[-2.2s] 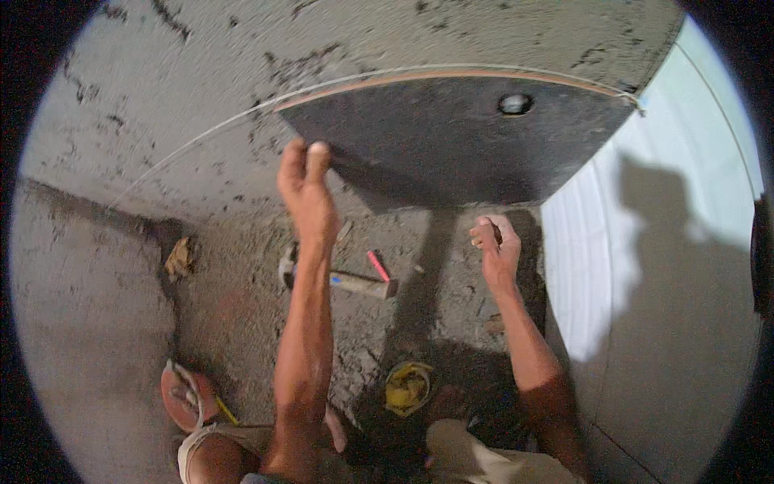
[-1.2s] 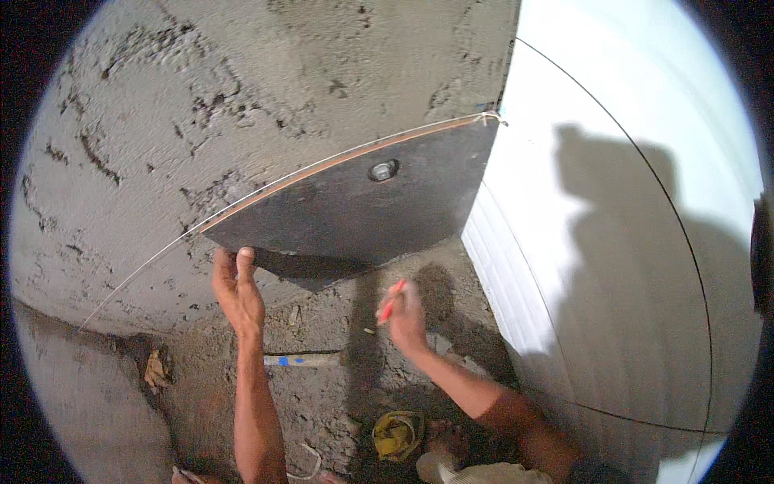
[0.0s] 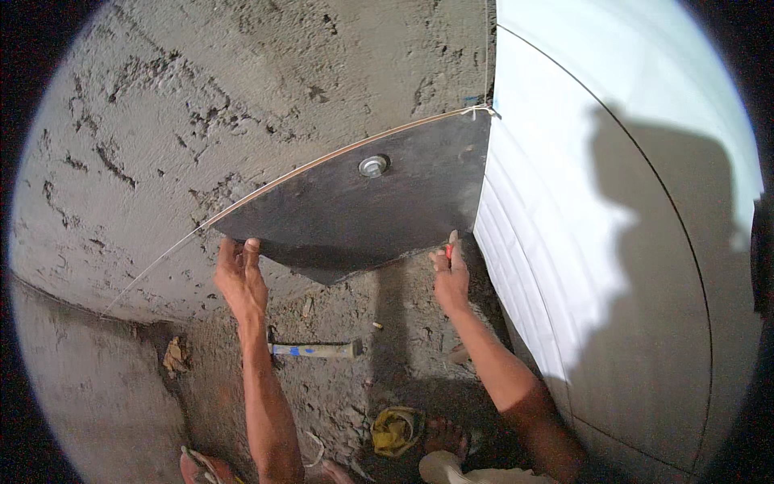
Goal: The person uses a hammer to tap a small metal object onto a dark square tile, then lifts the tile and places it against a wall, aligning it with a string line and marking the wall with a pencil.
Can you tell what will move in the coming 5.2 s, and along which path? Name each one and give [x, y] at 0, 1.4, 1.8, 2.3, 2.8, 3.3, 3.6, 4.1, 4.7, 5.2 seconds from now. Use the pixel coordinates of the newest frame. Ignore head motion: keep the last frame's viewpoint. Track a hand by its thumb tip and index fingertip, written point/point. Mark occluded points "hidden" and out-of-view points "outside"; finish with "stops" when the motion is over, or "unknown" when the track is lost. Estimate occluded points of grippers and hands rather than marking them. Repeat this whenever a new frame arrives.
red pencil: [450, 250] [382, 231] [353, 256] [351, 262] [369, 230] [368, 220] stops
dark square tile: [369, 203] [345, 207] [350, 210] [354, 206] stops
right hand: [438, 252]/[454, 232] [408, 202]/[399, 192] [414, 219]/[399, 188] [403, 227]/[390, 197] [378, 200]/[383, 185] [373, 190]/[381, 179] [369, 189]/[378, 177] stops

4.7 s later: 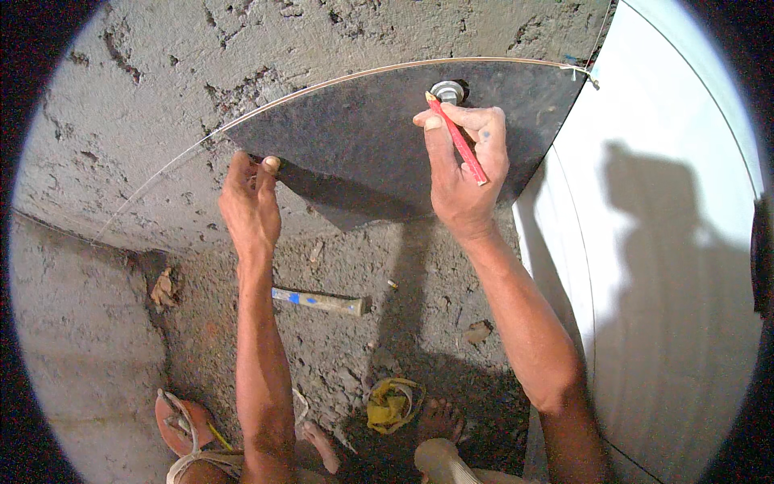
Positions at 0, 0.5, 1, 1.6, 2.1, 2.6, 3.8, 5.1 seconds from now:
red pencil: [457, 138] [457, 138] [455, 159] [466, 156] [459, 156] [456, 153] [460, 160] [470, 257]
dark square tile: [399, 140] [399, 141] [397, 141] [399, 140] [400, 140] [398, 141] [394, 143] [415, 147]
left hand: [271, 156]/[259, 170] [270, 157]/[259, 171] [270, 156]/[260, 165] [269, 157]/[260, 170] [273, 155]/[262, 170] [275, 159]/[250, 156] [271, 159]/[258, 171] [274, 161]/[259, 164]
right hand: [434, 119]/[448, 111] [431, 118]/[445, 112] [434, 139]/[452, 133] [445, 137]/[463, 131] [439, 138]/[458, 129] [431, 133]/[452, 125] [435, 133]/[452, 129] [460, 249]/[467, 230]

